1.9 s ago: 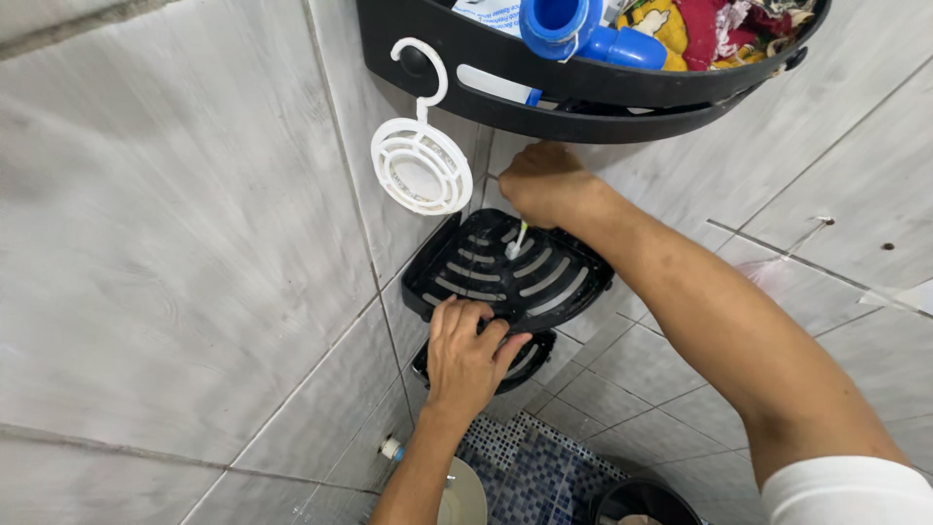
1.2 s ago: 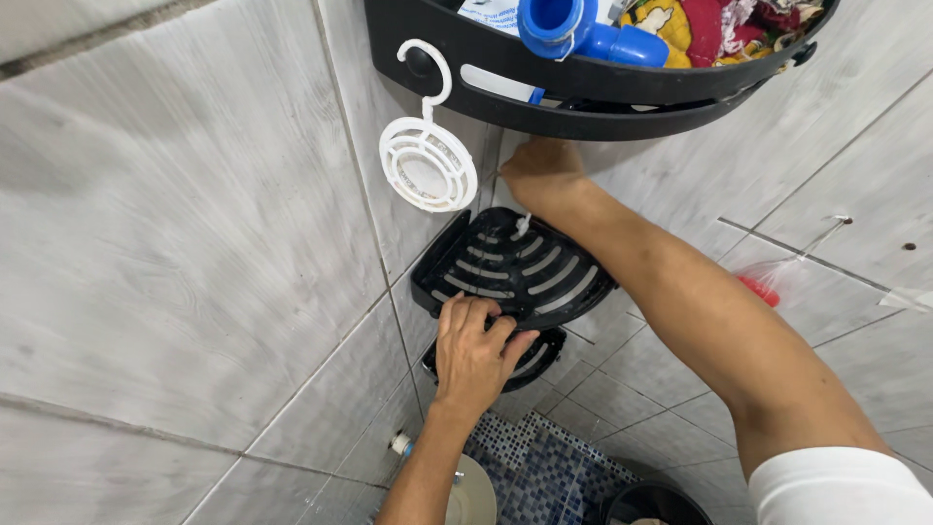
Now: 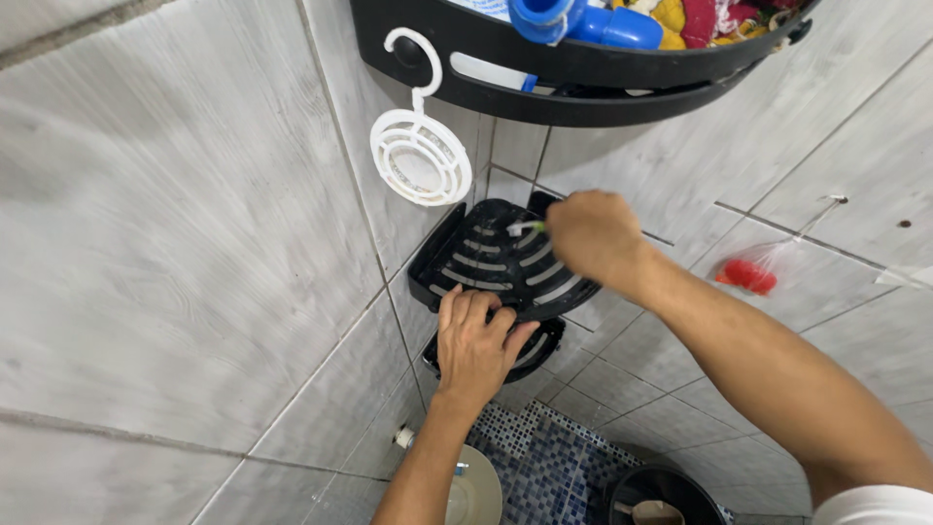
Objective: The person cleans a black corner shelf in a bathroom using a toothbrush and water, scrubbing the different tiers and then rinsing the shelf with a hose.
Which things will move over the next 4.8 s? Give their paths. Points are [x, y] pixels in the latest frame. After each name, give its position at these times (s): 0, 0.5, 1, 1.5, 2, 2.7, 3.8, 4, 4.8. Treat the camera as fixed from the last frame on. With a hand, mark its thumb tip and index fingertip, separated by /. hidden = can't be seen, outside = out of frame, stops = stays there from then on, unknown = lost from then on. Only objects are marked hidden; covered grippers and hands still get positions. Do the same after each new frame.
green and white toothbrush: [536, 226] [523, 246] [515, 252] [538, 237] [517, 255] [539, 277] [631, 264] [618, 246] [582, 209]
left hand: [535, 327]/[511, 318] [531, 328]/[511, 318] [534, 331]/[512, 323] [532, 330]/[513, 308] [531, 326]/[517, 308] [523, 323]/[514, 305] [513, 320]/[504, 304] [510, 322]/[501, 306] [505, 321]/[495, 304]
right hand: [567, 233]/[573, 234] [538, 279]/[540, 277] [541, 274]/[535, 258] [564, 257]/[551, 244] [545, 278]/[531, 260] [560, 286]/[544, 276] [671, 260]/[661, 261] [645, 241]/[648, 239] [618, 201]/[622, 204]

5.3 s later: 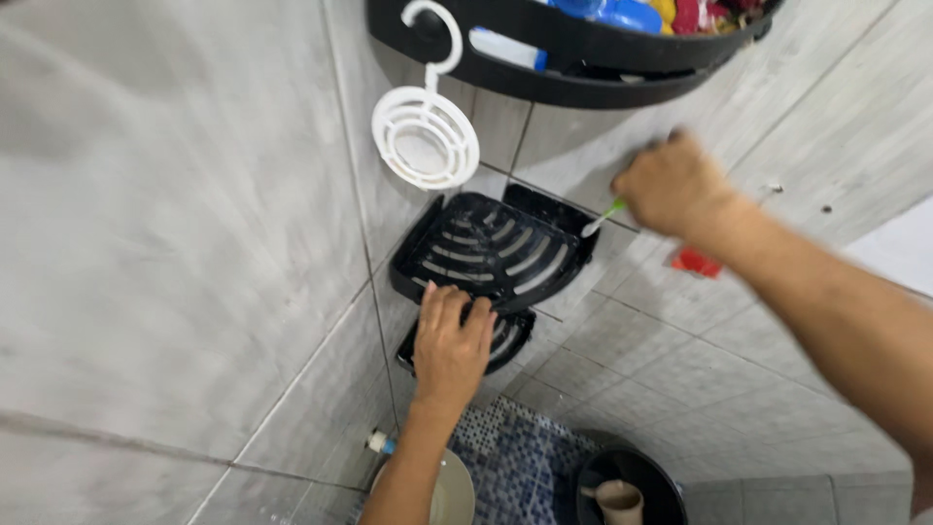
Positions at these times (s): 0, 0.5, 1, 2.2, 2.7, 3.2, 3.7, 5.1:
green and white toothbrush: [612, 211] [536, 280] [548, 286] [540, 331] [614, 274] [615, 325] [560, 345] [508, 344]
left hand: [493, 315]/[483, 300] [491, 315]/[482, 298] [476, 319]/[461, 300] [444, 309]/[400, 294] [456, 309]/[389, 300] [480, 300]/[429, 279] [466, 317]/[466, 294] [482, 316]/[473, 304]
right hand: [636, 194]/[642, 202] [556, 264]/[577, 260] [565, 272]/[586, 276] [566, 374]/[555, 339] [622, 313]/[622, 285] [621, 346]/[626, 326] [561, 366]/[560, 350] [517, 368]/[515, 352]

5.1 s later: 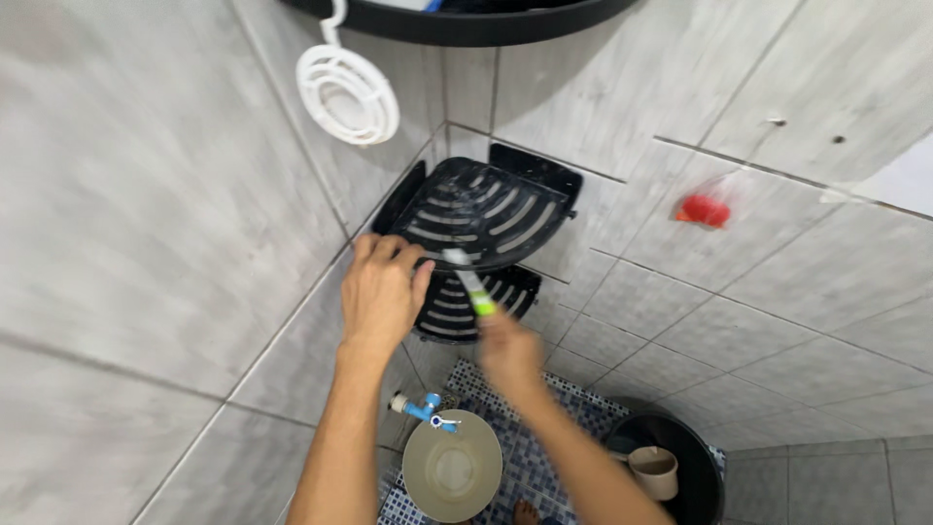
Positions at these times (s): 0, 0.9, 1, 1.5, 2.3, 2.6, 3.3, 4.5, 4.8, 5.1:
green and white toothbrush: [480, 298] [583, 270] [551, 262] [561, 249] [409, 316] [507, 304] [511, 285] [403, 238] [417, 213] [490, 239]
left hand: [430, 265]/[421, 253] [442, 259]/[432, 246] [444, 263]/[432, 249] [436, 263]/[425, 239] [352, 282]/[334, 252] [411, 291]/[400, 235] [410, 283]/[400, 221] [377, 298]/[363, 272] [377, 294]/[363, 272] [374, 290]/[359, 267]
right hand: [488, 321]/[488, 306] [603, 286]/[597, 288] [566, 275]/[555, 277] [584, 268]/[577, 275] [419, 333]/[422, 335] [513, 308]/[516, 306] [521, 285]/[523, 287] [403, 225]/[403, 223] [406, 218]/[405, 213] [488, 243]/[457, 227]

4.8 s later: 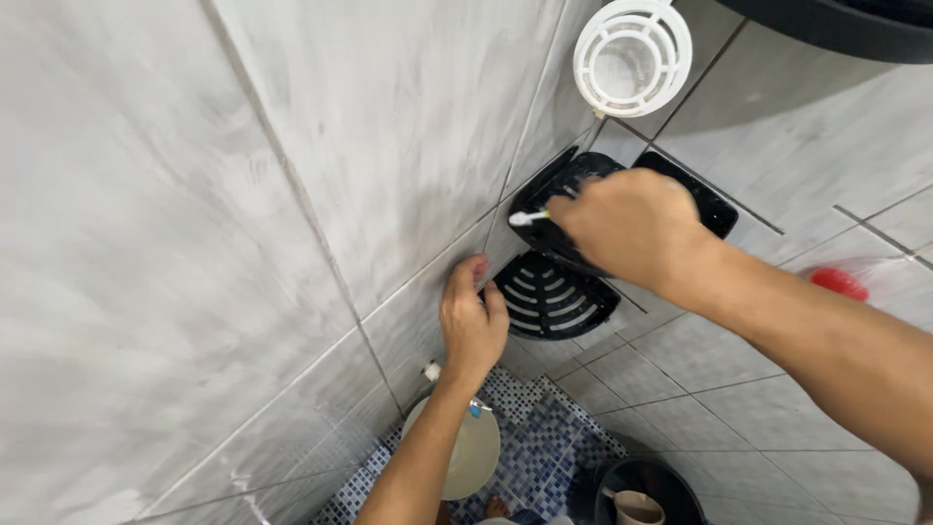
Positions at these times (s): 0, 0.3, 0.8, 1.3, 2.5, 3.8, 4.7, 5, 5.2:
green and white toothbrush: [542, 214] [606, 270] [619, 289] [612, 343] [611, 328] [556, 307] stops
white water hose: hidden hidden hidden hidden hidden hidden [492, 449] [500, 456] [513, 430]
left hand: [488, 285]/[482, 258] [490, 281]/[484, 252] [543, 268]/[543, 235] [608, 276]/[601, 267] [616, 280]/[609, 263] [482, 487]/[473, 483] [504, 443]/[499, 450] stops
right hand: [573, 226]/[566, 220] [645, 285]/[612, 254] [681, 309]/[652, 278] [616, 363]/[610, 364] [612, 345]/[586, 356] [522, 459]/[519, 463] [482, 397]/[489, 389] [512, 423]/[513, 426] [524, 422]/[522, 427]

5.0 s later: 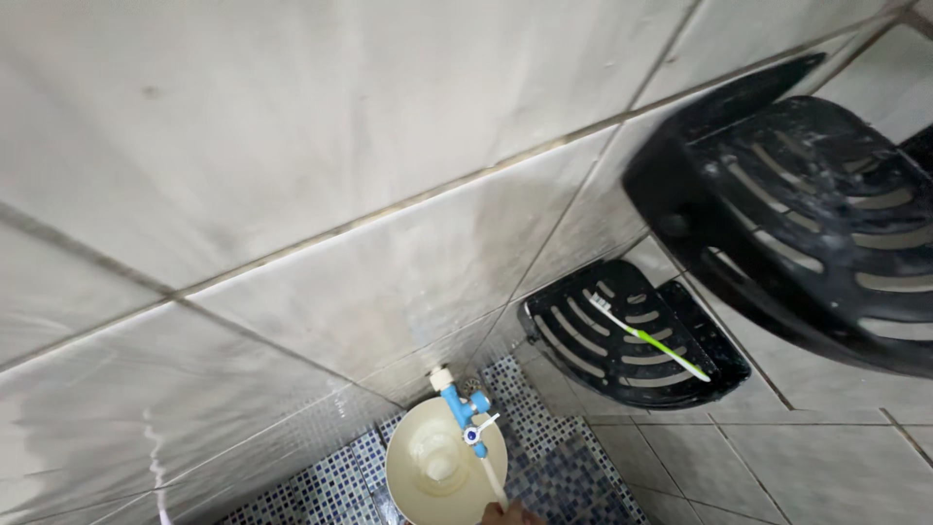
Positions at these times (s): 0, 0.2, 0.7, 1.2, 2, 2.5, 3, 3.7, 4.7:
white water hose: [496, 486] [524, 465] [494, 476] outside outside outside outside outside outside
left hand: [514, 475]/[505, 479] [512, 470]/[502, 471] [570, 500]/[564, 493] outside outside outside outside outside outside
right hand: [526, 461]/[526, 463] [541, 466]/[537, 468] [567, 463]/[556, 459] outside outside outside outside outside outside

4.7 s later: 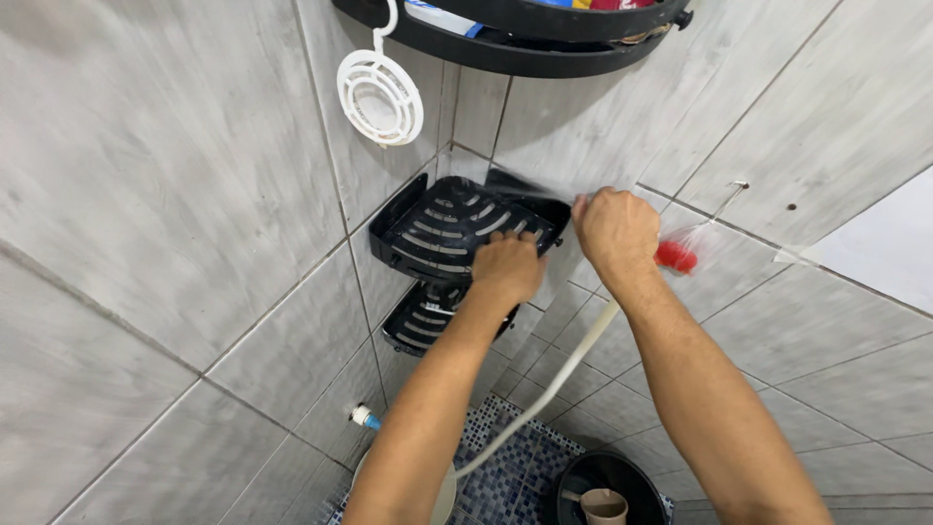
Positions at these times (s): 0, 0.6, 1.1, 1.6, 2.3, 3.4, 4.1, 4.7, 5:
white water hose: [554, 386] [495, 386] [508, 398] [518, 406] [529, 408] [557, 424] [550, 411] [526, 420] [540, 410]
left hand: [547, 259]/[525, 242] [457, 238]/[434, 236] [430, 237]/[419, 222] [415, 254]/[366, 239] [461, 279]/[428, 245] [489, 286]/[499, 256] [528, 338]/[527, 336] [476, 348]/[475, 348] [493, 346]/[492, 346]
right hand: [578, 196]/[603, 214] [508, 188]/[530, 210] [471, 193]/[498, 214] [492, 235]/[521, 244] [544, 226]/[569, 237] [583, 272]/[597, 293] [566, 311]/[580, 332] [523, 326]/[538, 342] [560, 321]/[573, 339]

